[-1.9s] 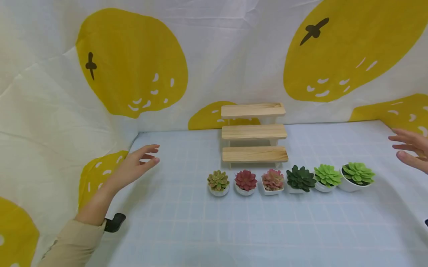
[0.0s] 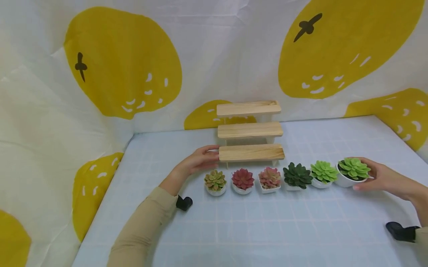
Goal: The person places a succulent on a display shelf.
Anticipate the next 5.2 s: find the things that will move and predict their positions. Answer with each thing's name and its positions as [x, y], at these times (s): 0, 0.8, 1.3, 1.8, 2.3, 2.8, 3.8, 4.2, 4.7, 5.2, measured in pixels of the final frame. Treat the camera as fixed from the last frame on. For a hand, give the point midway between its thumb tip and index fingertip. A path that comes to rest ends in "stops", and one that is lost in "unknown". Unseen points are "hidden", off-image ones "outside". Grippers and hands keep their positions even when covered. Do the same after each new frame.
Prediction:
green succulent in tall smooth white pot: [352, 172] hidden hidden [344, 141] [332, 131] [319, 122] [286, 105] [270, 104] [254, 102] [243, 99]

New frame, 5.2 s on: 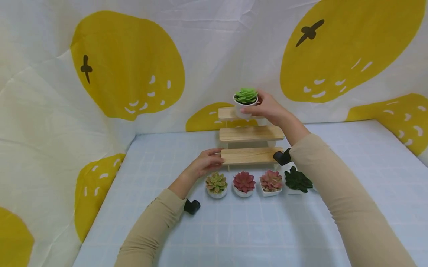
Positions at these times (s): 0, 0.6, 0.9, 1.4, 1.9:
green succulent in tall smooth white pot: [245, 102] [238, 101] [235, 101] stops
right hand: [243, 101] [236, 99] [233, 99] [239, 98] [255, 94]

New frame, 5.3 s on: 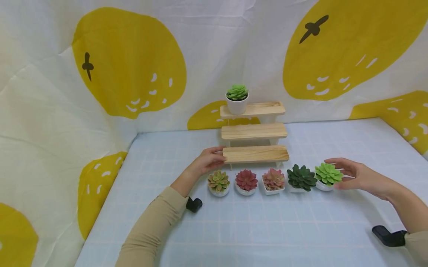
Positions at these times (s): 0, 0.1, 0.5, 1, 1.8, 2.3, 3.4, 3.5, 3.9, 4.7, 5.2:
light green succulent in ribbed round white pot: [328, 177] [328, 177] [328, 176] [328, 176] [331, 167] [331, 162] [327, 148] [327, 147] [324, 140] [312, 122] [300, 113]
right hand: [332, 174] [332, 174] [329, 178] [329, 178] [333, 170] [334, 164] [329, 150] [329, 149] [326, 143] [312, 122] [299, 113]

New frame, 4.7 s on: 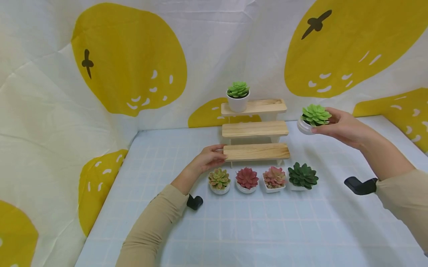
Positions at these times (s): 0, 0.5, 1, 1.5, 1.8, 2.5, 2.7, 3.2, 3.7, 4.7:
light green succulent in ribbed round white pot: [314, 119] [302, 110] [290, 104] [280, 100] [274, 98] [270, 96] stops
right hand: [314, 120] [301, 111] [289, 104] [279, 99] [274, 98] [269, 95] [269, 94] [268, 94] [269, 94] [285, 95]

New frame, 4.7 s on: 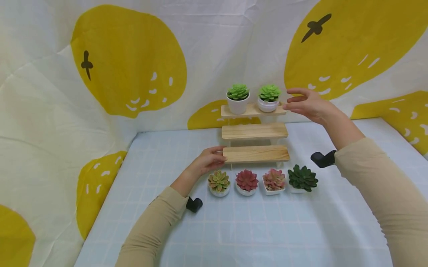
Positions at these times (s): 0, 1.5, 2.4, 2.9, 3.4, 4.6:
right hand: [285, 97] [320, 160] [309, 181] stops

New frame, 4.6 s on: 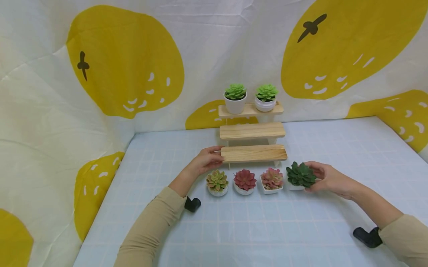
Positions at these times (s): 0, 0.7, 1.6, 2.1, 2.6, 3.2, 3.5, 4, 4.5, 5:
dark green succulent in square white pot: [300, 176] [303, 166] [297, 147] [283, 136] [274, 130] [264, 127] [258, 124] [248, 121] [244, 121] [242, 121]
right hand: [304, 181] [307, 170] [301, 151] [286, 140] [278, 134] [267, 129] [262, 128] [252, 125] [248, 123] [247, 124]

